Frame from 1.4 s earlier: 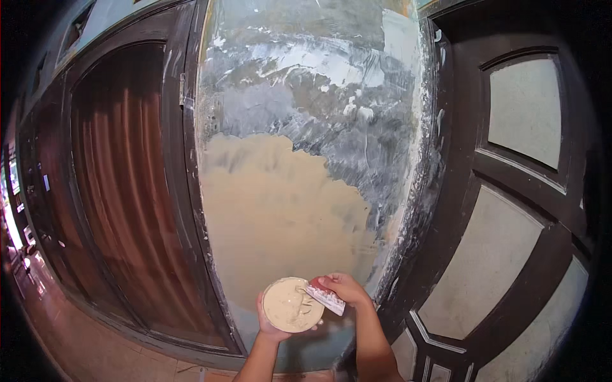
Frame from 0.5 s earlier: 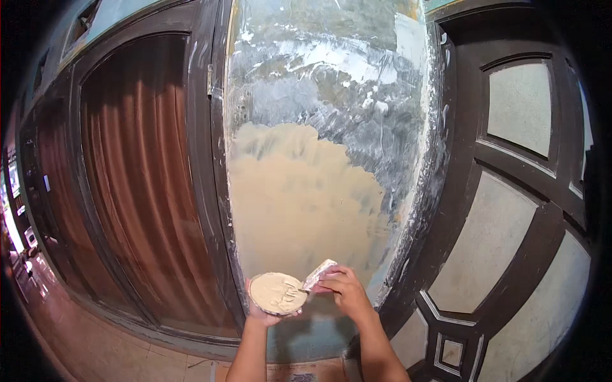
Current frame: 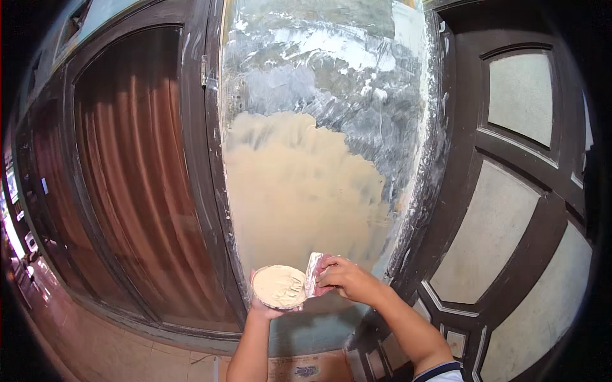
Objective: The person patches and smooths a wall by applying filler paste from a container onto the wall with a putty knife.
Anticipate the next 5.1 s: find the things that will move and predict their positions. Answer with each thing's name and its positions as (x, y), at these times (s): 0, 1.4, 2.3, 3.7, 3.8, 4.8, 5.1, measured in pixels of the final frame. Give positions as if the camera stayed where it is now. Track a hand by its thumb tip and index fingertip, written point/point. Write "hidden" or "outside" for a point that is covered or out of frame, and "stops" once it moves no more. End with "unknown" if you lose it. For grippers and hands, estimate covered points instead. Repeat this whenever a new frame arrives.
round tub of beige filler paste: (280, 287) (316, 274) (317, 264) (310, 267) (311, 265) (296, 265) (295, 262)
red plastic putty scraper: (318, 274) (385, 198) (390, 180) (377, 204) (391, 176) (378, 210) (387, 187)
left hand: (249, 269)/(287, 268) (276, 269)/(319, 250) (278, 263)/(322, 241) (274, 267)/(313, 245) (275, 265)/(313, 243) (257, 265)/(297, 240) (258, 261)/(296, 237)
right hand: (332, 286)/(320, 285) (386, 198)/(392, 186) (385, 184)/(395, 172) (377, 202)/(384, 188) (385, 175)/(397, 167) (377, 208)/(385, 194) (382, 185)/(394, 174)

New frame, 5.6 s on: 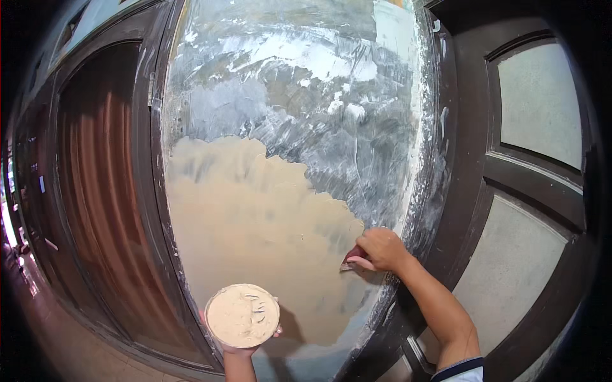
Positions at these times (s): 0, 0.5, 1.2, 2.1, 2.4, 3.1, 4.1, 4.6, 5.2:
round tub of beige filler paste: (242, 315) (261, 317) (210, 319) (202, 316) (204, 306) (224, 301) (160, 280) (148, 281) (144, 283)
red plastic putty scraper: (354, 258) (348, 245) (259, 284) (228, 288) (230, 260) (226, 258) (191, 152) (195, 129) (180, 167)
left hand: (197, 308)/(246, 286) (209, 297)/(272, 285) (160, 286)/(228, 285) (154, 282)/(216, 279) (156, 272)/(220, 266) (176, 268)/(238, 260) (125, 263)/(171, 252) (116, 265)/(159, 256) (113, 269)/(151, 257)
right hand: (351, 255)/(365, 242) (355, 246)/(358, 236) (281, 322)/(261, 312) (253, 321)/(226, 307) (251, 292)/(229, 280) (242, 289)/(222, 278) (189, 145)/(199, 131) (190, 127)/(203, 115) (181, 157)/(192, 142)

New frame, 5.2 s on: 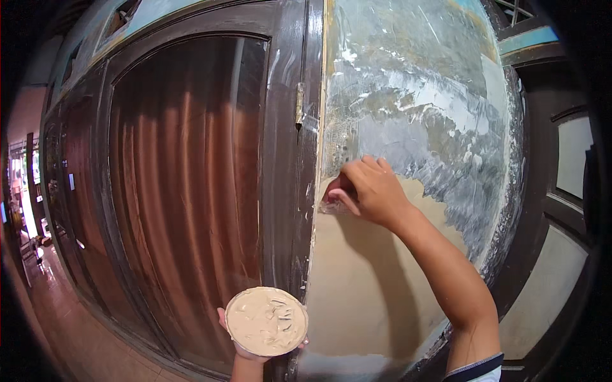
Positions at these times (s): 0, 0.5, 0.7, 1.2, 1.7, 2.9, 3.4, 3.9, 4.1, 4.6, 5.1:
round tub of beige filler paste: (266, 321) (260, 327) (256, 328) (268, 329) (269, 330) (332, 323) (373, 329) (356, 313) (343, 304) (313, 302) (287, 319)
red plastic putty scraper: (334, 198) (353, 166) (335, 206) (348, 203) (355, 195) (391, 291) (415, 302) (397, 286) (385, 263) (380, 178) (373, 185)
left hand: (215, 306)/(277, 292) (207, 310)/(275, 298) (202, 312)/(272, 298) (214, 310)/(286, 299) (210, 309)/(287, 299) (269, 303)/(349, 289) (316, 311)/(386, 291) (299, 296)/(367, 279) (286, 288)/(354, 270) (259, 286)/(329, 271) (232, 301)/(306, 289)
right hand: (336, 187)/(350, 172) (347, 161)/(363, 148) (337, 191)/(351, 175) (351, 195)/(361, 177) (359, 184)/(368, 167) (408, 316)/(392, 311) (431, 320)/(417, 318) (417, 303)/(405, 293) (411, 264)/(400, 257) (382, 173)/(391, 162) (368, 180)/(384, 164)

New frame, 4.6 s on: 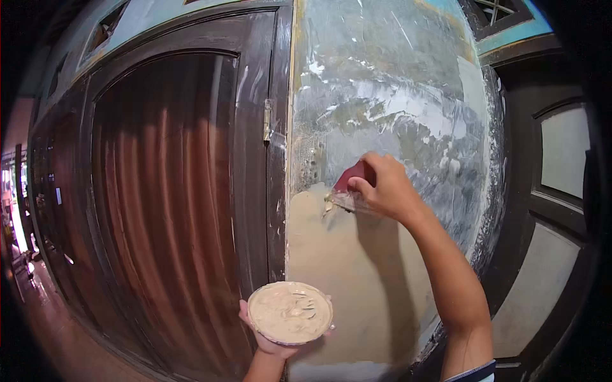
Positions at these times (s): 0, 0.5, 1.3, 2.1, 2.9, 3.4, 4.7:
round tub of beige filler paste: (290, 313) (265, 331) (263, 340) (267, 342) (269, 342) (267, 339) (267, 346)
red plastic putty scraper: (350, 188) (343, 195) (345, 166) (339, 169) (326, 198) (348, 163) (350, 230)
left hand: (236, 300)/(304, 283) (211, 315)/(282, 301) (209, 330)/(276, 313) (210, 337)/(279, 314) (215, 336)/(279, 315) (210, 333)/(280, 314) (209, 333)/(296, 327)
right hand: (352, 184)/(361, 172) (338, 191)/(355, 174) (335, 163)/(358, 151) (329, 171)/(351, 159) (323, 187)/(346, 172) (336, 167)/(360, 158) (348, 223)/(369, 209)

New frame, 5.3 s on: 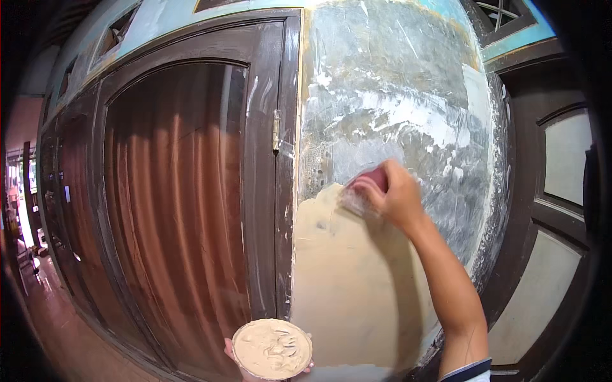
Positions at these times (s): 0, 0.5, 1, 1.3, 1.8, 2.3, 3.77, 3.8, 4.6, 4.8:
round tub of beige filler paste: (272, 349) (264, 346) (268, 350) (293, 343) (349, 376) (356, 370) (346, 367) (346, 366) (284, 367) (264, 364)
red plastic putty scraper: (364, 191) (335, 231) (360, 174) (339, 288) (385, 323) (405, 350) (387, 366) (386, 365) (347, 217) (334, 211)
left hand: (219, 339)/(284, 323) (214, 336)/(279, 320) (215, 335)/(281, 321) (243, 331)/(304, 316) (298, 366)/(361, 350) (313, 363)/(365, 350) (310, 360)/(356, 349) (309, 360)/(356, 349) (233, 367)/(289, 345) (216, 364)/(266, 343)
right hand: (355, 194)/(376, 184) (332, 224)/(350, 207) (350, 171)/(374, 164) (324, 277)/(339, 268) (381, 316)/(389, 303) (415, 351)/(410, 347) (402, 373)/(392, 371) (402, 372)/(392, 369) (348, 215)/(357, 197) (331, 208)/(342, 194)

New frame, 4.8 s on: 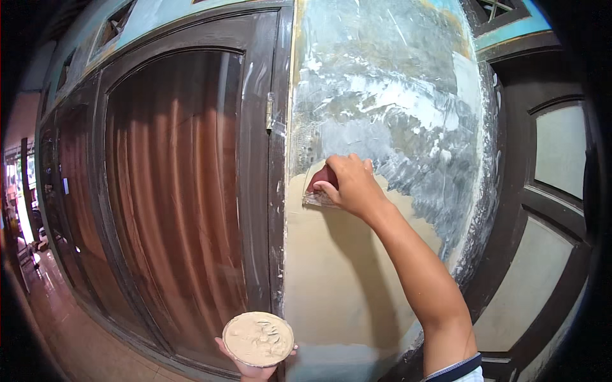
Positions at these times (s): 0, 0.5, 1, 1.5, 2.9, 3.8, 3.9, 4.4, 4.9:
round tub of beige filler paste: (257, 339) (247, 330) (244, 321) (243, 321) (236, 328) (237, 325) (241, 323) (272, 295) (294, 288)
red plastic putty scraper: (322, 187) (324, 168) (313, 201) (319, 172) (304, 204) (320, 218) (346, 174) (336, 248) (345, 275)
left hand: (211, 339)/(259, 318) (202, 331)/(248, 308) (197, 322)/(242, 298) (197, 318)/(243, 297) (193, 324)/(228, 308) (190, 321)/(241, 300) (192, 319)/(244, 298) (218, 283)/(283, 267) (245, 270)/(302, 259)
right hand: (319, 184)/(331, 171) (317, 168)/(334, 156) (311, 191)/(327, 175) (316, 173)/(334, 160) (303, 199)/(322, 189) (320, 209)/(337, 197) (341, 174)/(360, 166) (360, 254)/(345, 249) (366, 297)/(347, 292)

